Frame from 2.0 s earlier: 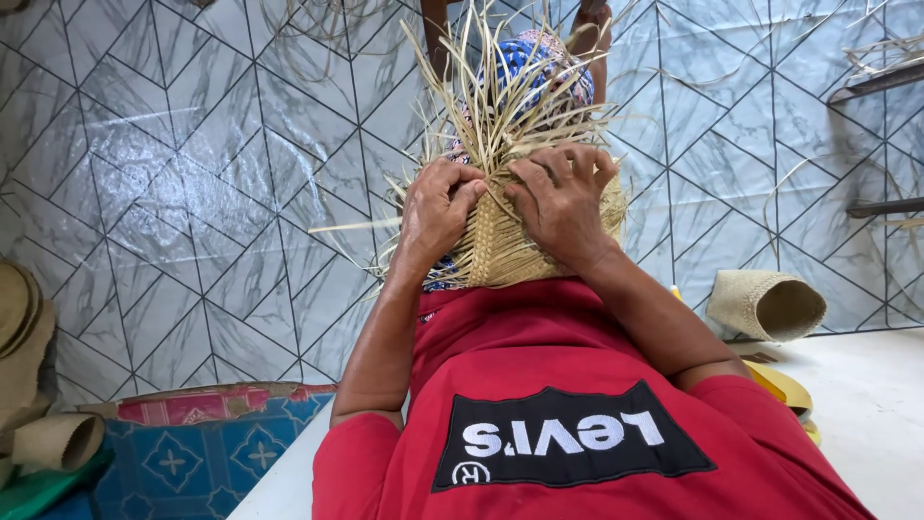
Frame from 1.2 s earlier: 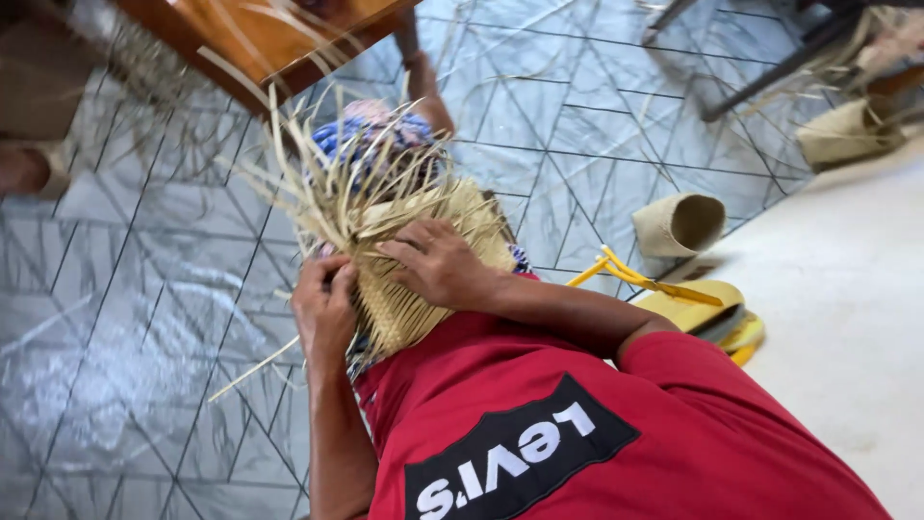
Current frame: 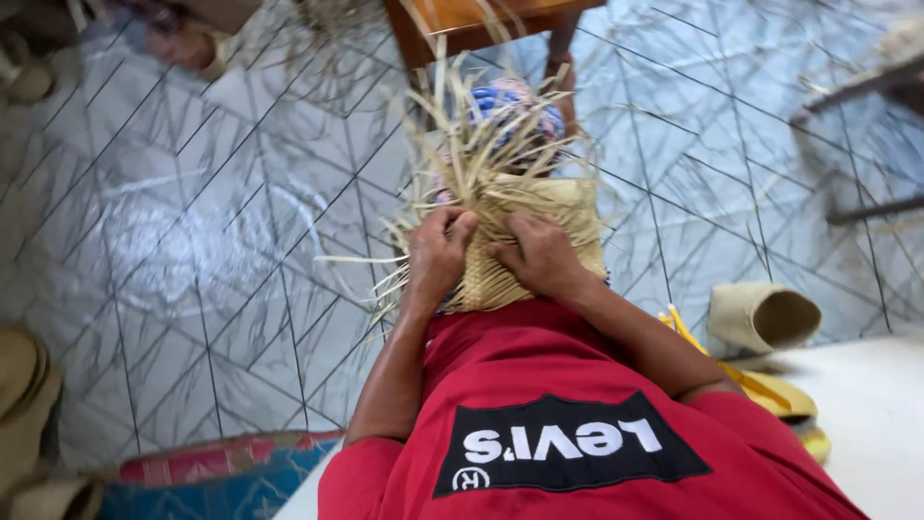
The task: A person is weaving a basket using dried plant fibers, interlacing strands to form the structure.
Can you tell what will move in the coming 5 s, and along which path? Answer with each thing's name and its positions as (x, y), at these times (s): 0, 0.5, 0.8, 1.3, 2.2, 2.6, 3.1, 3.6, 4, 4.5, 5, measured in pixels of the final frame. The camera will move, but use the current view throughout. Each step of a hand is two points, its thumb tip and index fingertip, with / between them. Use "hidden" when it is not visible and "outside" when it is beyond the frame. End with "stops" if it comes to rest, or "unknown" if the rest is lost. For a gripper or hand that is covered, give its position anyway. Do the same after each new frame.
partly woven straw basket with loose strands: (515, 243) (502, 239) (495, 238) (503, 246) (519, 243) (516, 239) (469, 238) (461, 230) (455, 224) (461, 229) (543, 233)
left hand: (474, 213)/(470, 214) (458, 216)/(460, 235) (458, 219)/(454, 236) (462, 229)/(458, 238) (462, 227)/(459, 238) (457, 232)/(457, 248) (410, 253)/(415, 266) (399, 228)/(399, 240) (381, 225)/(380, 222) (388, 223)/(387, 226) (480, 209)/(478, 212)
right hand: (486, 248)/(503, 230) (488, 240)/(512, 232) (493, 232)/(519, 233) (501, 214)/(523, 206) (723, 209)/(717, 214) (639, 227)/(645, 221) (549, 255)/(552, 230) (550, 252)/(554, 225) (532, 250)/(538, 227) (531, 238)/(541, 228) (629, 256)/(630, 231)

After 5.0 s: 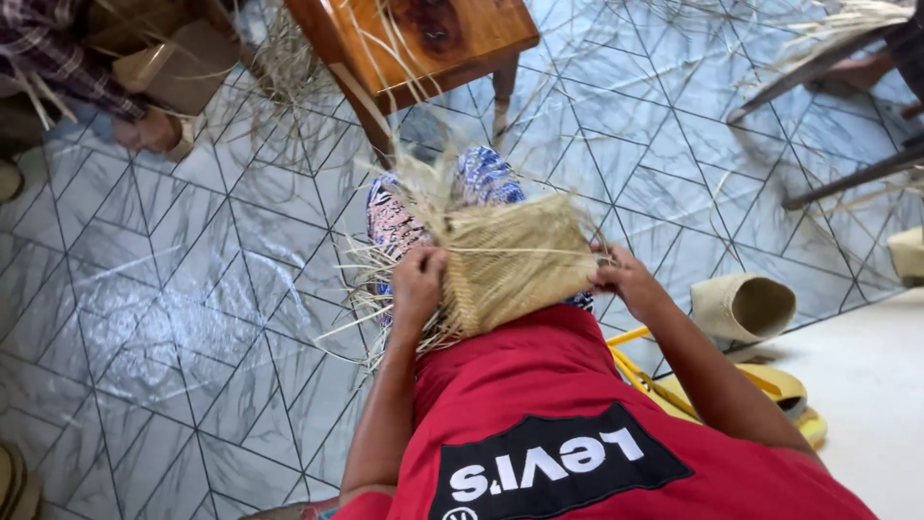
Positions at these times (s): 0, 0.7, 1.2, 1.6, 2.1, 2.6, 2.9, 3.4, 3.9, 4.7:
partly woven straw basket with loose strands: (508, 263) (506, 277) (450, 307) (512, 276) (489, 280) (466, 275) (459, 284) stops
left hand: (443, 250)/(443, 253) (454, 287)/(457, 283) (359, 328)/(364, 327) (420, 316)/(422, 315) (406, 285)/(406, 290) (397, 257)/(397, 248) (396, 273)/(396, 267) (393, 269)/(394, 269) (396, 268)/(399, 265) (406, 264)/(407, 257)
right hand: (593, 273)/(590, 249) (581, 312)/(574, 302) (534, 340)/(511, 312) (587, 330)/(569, 294) (553, 325)/(545, 298) (613, 209)/(623, 182) (422, 280)/(425, 290) (416, 257)/(432, 249) (428, 243)/(437, 242) (427, 263)/(433, 258)

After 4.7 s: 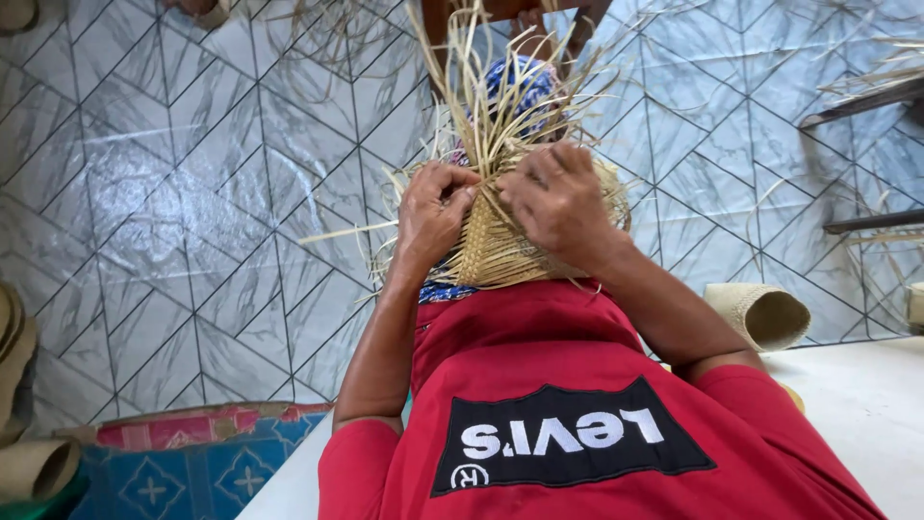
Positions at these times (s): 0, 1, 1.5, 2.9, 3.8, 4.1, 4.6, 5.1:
left hand: (474, 189)/(476, 182) (484, 178)/(480, 187) (495, 171)/(485, 188) (452, 33)/(432, 60) (483, 196)/(477, 194) (480, 197)/(476, 195) (470, 202)/(471, 200) (467, 203)/(468, 197)
right hand: (499, 192)/(505, 189) (499, 199)/(509, 169) (505, 186)/(511, 168) (506, 197)/(516, 205) (511, 190)/(515, 191) (509, 181)/(519, 182) (492, 185)/(501, 197) (512, 197)/(514, 189)

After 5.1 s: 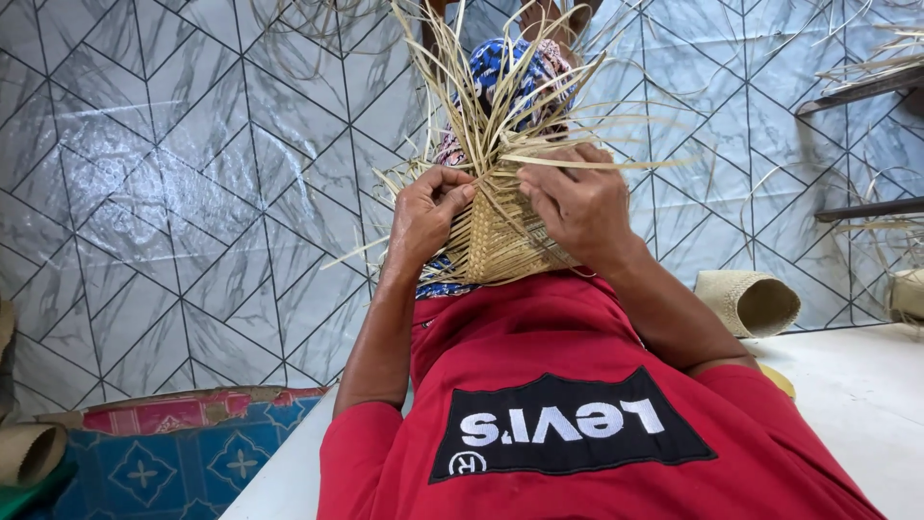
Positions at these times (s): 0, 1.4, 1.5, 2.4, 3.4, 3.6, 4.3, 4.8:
partly woven straw basket with loose strands: (525, 214) (518, 210) (513, 213) (512, 212) (518, 199) (521, 186) (529, 159) (510, 182)
left hand: (471, 187)/(472, 180) (471, 163)/(472, 158) (467, 166)/(468, 161) (451, 228)/(438, 239) (477, 280)/(450, 275) (469, 263)/(423, 216) (483, 185)/(457, 180) (411, 253)/(379, 262)
right hand: (520, 181)/(522, 172) (537, 195)/(548, 184) (521, 220)/(536, 177) (506, 205)/(532, 217) (547, 221)/(554, 217) (557, 203)/(567, 200) (548, 228)/(552, 207) (524, 239)/(530, 213)

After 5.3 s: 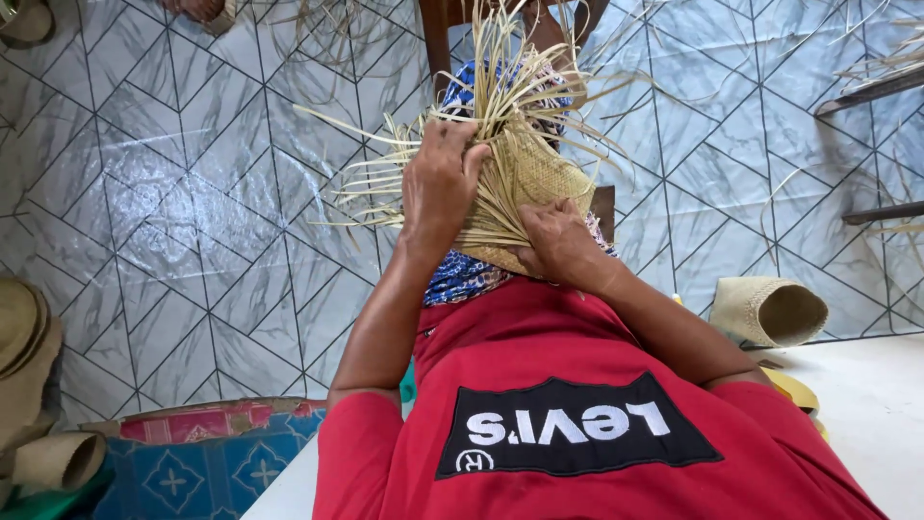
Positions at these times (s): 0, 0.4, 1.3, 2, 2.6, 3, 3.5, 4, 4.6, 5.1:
partly woven straw basket with loose strands: (515, 194) (531, 189) (520, 218) (528, 219) (514, 224) stops
left hand: (486, 146)/(474, 131) (484, 159)/(472, 168) (469, 191)/(468, 191) (463, 201)/(470, 199) stops
right hand: (517, 255)/(525, 229) (573, 222)/(573, 199) (531, 207)/(531, 163) (775, 178)/(735, 200) (502, 188)/(490, 190) (499, 198)/(490, 203) (479, 196)/(489, 184) (483, 179)/(493, 178) (477, 193)/(498, 194) (462, 212)/(487, 208)

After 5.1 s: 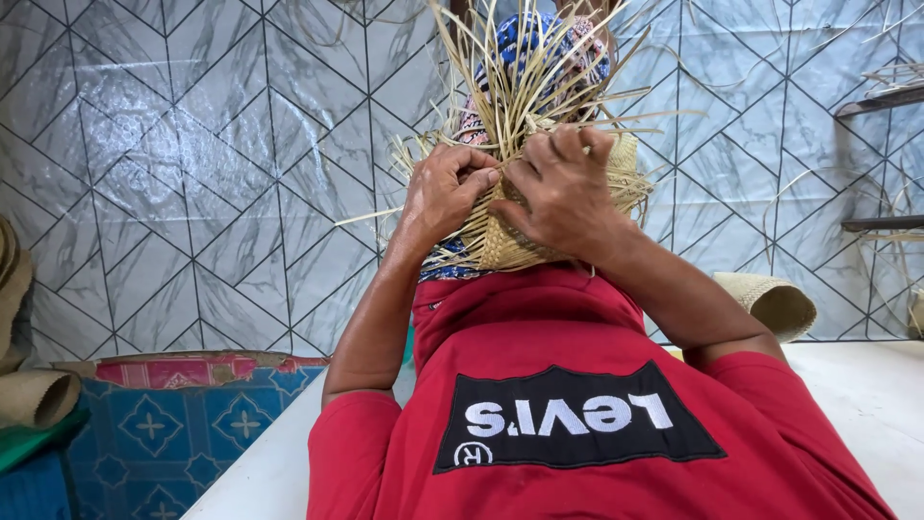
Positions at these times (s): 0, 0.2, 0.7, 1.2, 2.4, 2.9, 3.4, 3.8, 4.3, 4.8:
left hand: (499, 171)/(497, 166) (496, 172)/(495, 166) (493, 171)/(495, 159) (498, 173)/(495, 164) (497, 164)/(492, 169) (499, 164)/(498, 160) (497, 174)/(498, 163) (518, 155)/(505, 151) (529, 149)/(503, 141) (510, 170)/(489, 157)
right hand: (497, 182)/(523, 180) (514, 159)/(535, 173) (537, 153)/(545, 153) (543, 162)/(543, 144) (484, 52)/outside (524, 165)/(532, 164) (521, 175)/(524, 174) (522, 167)/(537, 158) (513, 164)/(526, 147) (515, 166)/(528, 150)

